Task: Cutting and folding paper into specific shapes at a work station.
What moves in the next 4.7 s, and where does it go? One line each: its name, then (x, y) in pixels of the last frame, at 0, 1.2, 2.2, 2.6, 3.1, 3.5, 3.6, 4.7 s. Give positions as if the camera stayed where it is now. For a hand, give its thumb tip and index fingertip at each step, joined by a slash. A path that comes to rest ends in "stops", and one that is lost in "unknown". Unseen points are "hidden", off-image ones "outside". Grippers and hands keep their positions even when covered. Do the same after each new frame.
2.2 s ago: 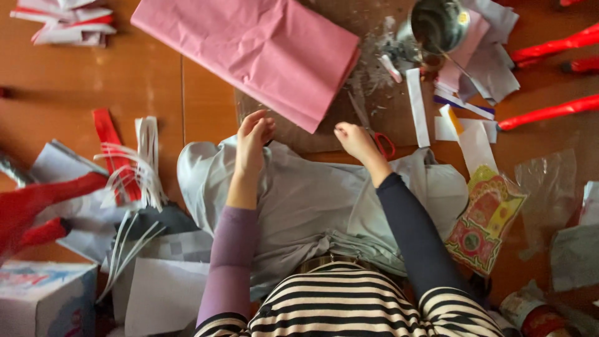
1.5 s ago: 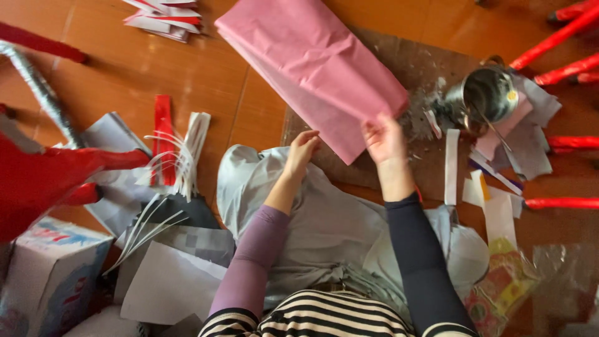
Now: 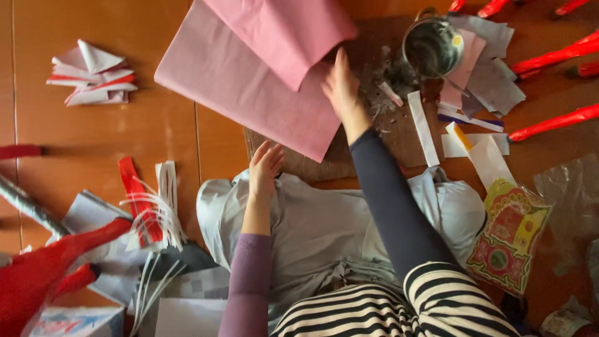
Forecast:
creased pink and red paper sheet: (281, 28) outside outside outside outside outside (311, 2) (314, 96)
smooth pale pink paper sheet: (245, 89) (315, 147) outside outside stops
left hand: (270, 150)/(269, 140) (315, 188)/(310, 163) (476, 264)/(493, 256) (348, 182)/(350, 175) (317, 149)/(317, 142) (314, 148)/(313, 140) (315, 148)/(313, 140) (309, 153)/(307, 148)
right hand: (339, 62)/(341, 61) (358, 204)/(343, 201) outside (511, 177)/(505, 171) (339, 150)/(336, 144) (311, 103)/(304, 86) (311, 98)/(305, 81) (357, 224)/(348, 226)

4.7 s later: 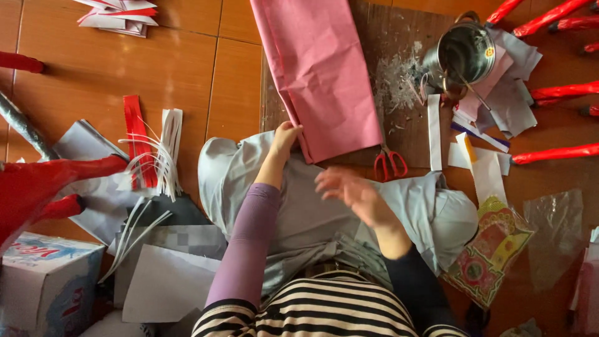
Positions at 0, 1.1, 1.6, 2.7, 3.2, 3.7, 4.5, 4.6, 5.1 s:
creased pink and red paper sheet: (318, 70) (312, 79) (310, 64) (314, 75) (316, 80) (316, 79) (316, 79) (316, 75) (335, 62)
red-handled scissors: (386, 153) (387, 141) (408, 137) stops
left hand: (302, 125)/(300, 120) (294, 116)/(296, 112) (296, 114)/(296, 112) (302, 117)/(296, 109) (302, 117)/(296, 112) (307, 116)/(298, 110) (305, 119)/(291, 107) (299, 121)/(290, 104) (265, 113)/(251, 93)
right hand: (344, 191)/(333, 192) (376, 165)/(386, 145) (407, 147)/(414, 137) (318, 146)/(323, 143) (322, 143)/(328, 141) (321, 144)/(326, 143) (327, 141)/(330, 144) (331, 140)/(330, 141) (406, 135)/(410, 134)

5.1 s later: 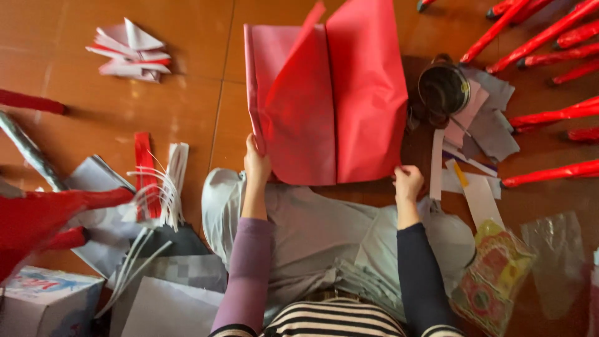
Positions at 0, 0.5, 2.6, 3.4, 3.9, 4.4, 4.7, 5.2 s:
creased pink and red paper sheet: (328, 103) (329, 103) (305, 136) (302, 168) (329, 189) (334, 178) (331, 182) (337, 174)
left hand: (264, 149)/(251, 132) (275, 174)/(261, 156) (244, 168)/(241, 159) (254, 183)/(235, 163) (198, 139)/(197, 133) (198, 140)/(198, 134) (199, 140)/(197, 134) (204, 135)/(201, 132)
right hand: (398, 166)/(402, 165) (329, 145)/(340, 139) unknown

